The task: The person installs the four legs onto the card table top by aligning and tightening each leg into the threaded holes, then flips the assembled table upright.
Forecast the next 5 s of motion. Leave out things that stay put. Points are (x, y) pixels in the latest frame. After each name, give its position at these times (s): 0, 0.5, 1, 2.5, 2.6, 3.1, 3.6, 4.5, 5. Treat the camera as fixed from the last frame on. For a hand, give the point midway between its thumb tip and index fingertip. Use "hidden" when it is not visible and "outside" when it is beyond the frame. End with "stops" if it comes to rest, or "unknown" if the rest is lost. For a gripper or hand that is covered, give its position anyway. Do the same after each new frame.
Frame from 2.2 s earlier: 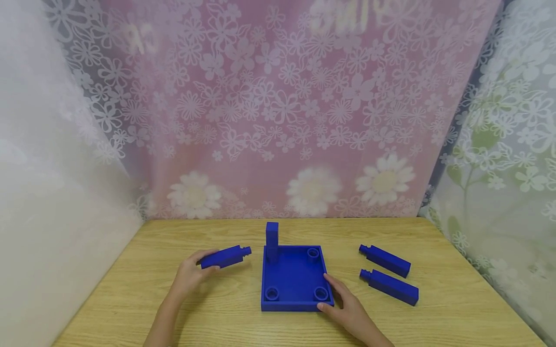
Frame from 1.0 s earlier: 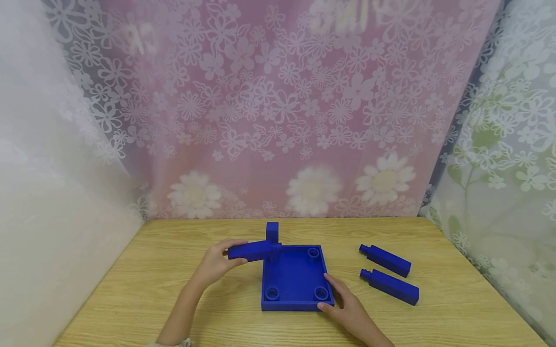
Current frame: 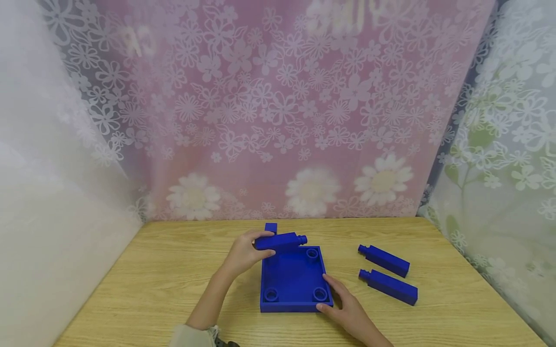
blue table leg: (280, 243) (290, 243) (292, 237) (301, 227) (303, 228) (311, 236) stops
left hand: (281, 243) (292, 241) (294, 237) (307, 216) (310, 217) (320, 223) stops

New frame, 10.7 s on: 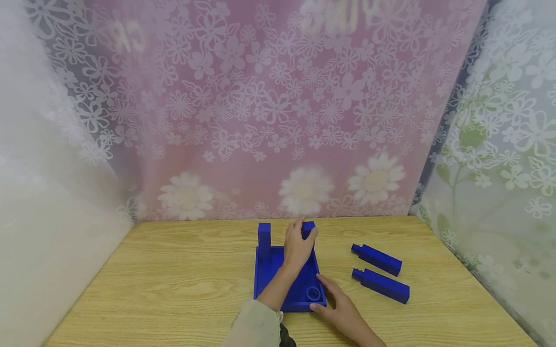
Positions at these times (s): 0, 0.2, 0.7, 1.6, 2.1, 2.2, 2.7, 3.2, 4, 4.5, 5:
left hand: (317, 220) (316, 222) (317, 224) (317, 223) (316, 224) (316, 224) (314, 221) (316, 226) (317, 226) (318, 226) (302, 237)

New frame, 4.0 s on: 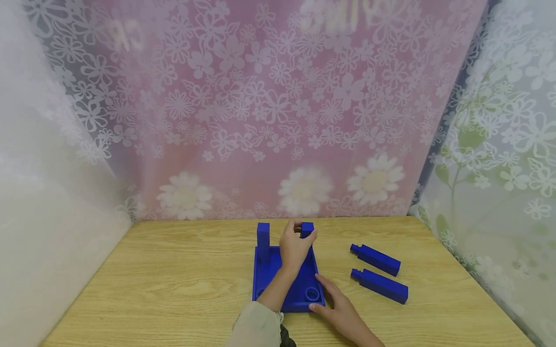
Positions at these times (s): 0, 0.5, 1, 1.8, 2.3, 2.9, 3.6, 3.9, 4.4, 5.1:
blue table leg: (381, 285) (381, 285) (381, 285) (381, 285) (381, 285) (380, 283) (378, 283) (379, 283) (367, 279) (350, 278)
left hand: (317, 226) (317, 226) (302, 238) (273, 262) (271, 278) (269, 282) unknown
right hand: (317, 286) (318, 287) (317, 287) (317, 286) (347, 274) (382, 278) (383, 279) (383, 279) (372, 275) (354, 274)

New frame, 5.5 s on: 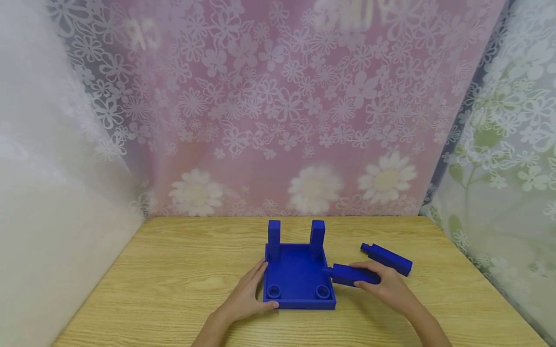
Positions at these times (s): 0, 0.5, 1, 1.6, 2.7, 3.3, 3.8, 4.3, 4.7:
blue table leg: (352, 277) (338, 275) (324, 276) (308, 279) (294, 285) (292, 280) (288, 277) (280, 276) (276, 276)
right hand: (356, 272) (343, 272) (328, 273) (313, 275) (301, 283) (299, 277) (292, 266) (281, 265) (277, 265)

